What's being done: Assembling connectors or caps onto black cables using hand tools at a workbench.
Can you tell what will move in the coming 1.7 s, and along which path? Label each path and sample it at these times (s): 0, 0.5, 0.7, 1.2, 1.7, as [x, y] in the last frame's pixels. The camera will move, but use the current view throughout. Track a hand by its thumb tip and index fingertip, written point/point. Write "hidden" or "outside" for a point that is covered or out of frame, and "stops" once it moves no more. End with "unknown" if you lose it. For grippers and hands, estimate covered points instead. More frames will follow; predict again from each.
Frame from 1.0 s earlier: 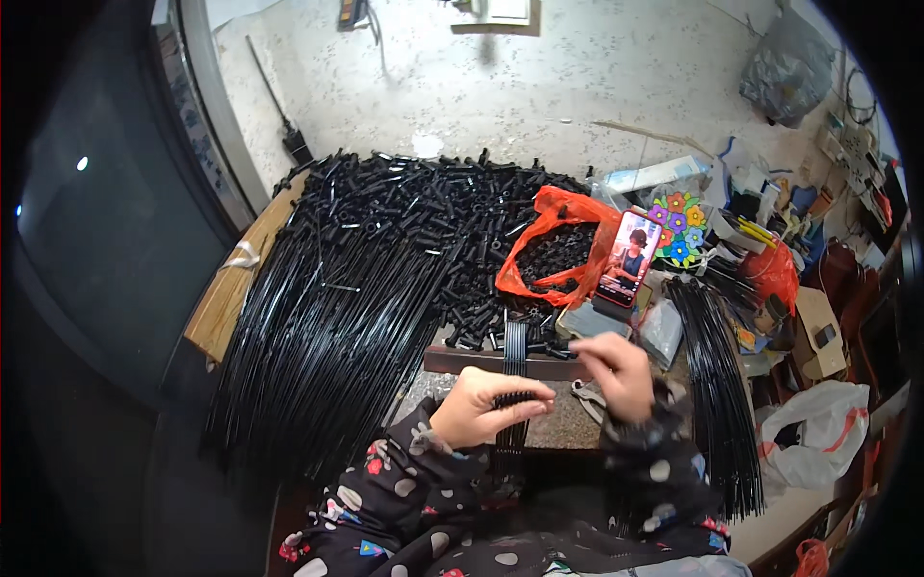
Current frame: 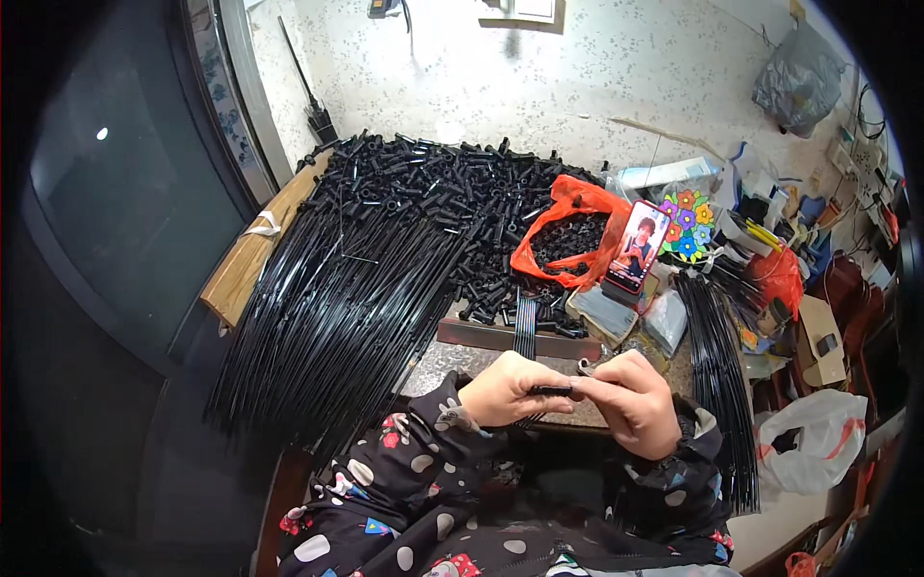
small bundle of black cables: [527, 387] [527, 385] [520, 397] [515, 404] [512, 407]
left hand: [568, 406]/[580, 384] [559, 422]/[564, 397] [526, 424]/[535, 375] [508, 462]/[524, 401] [512, 457]/[525, 402]
right hand: [599, 400]/[581, 377] [569, 387]/[549, 366] [556, 443]/[535, 426] [609, 321]/[609, 317] [562, 344]/[553, 338]

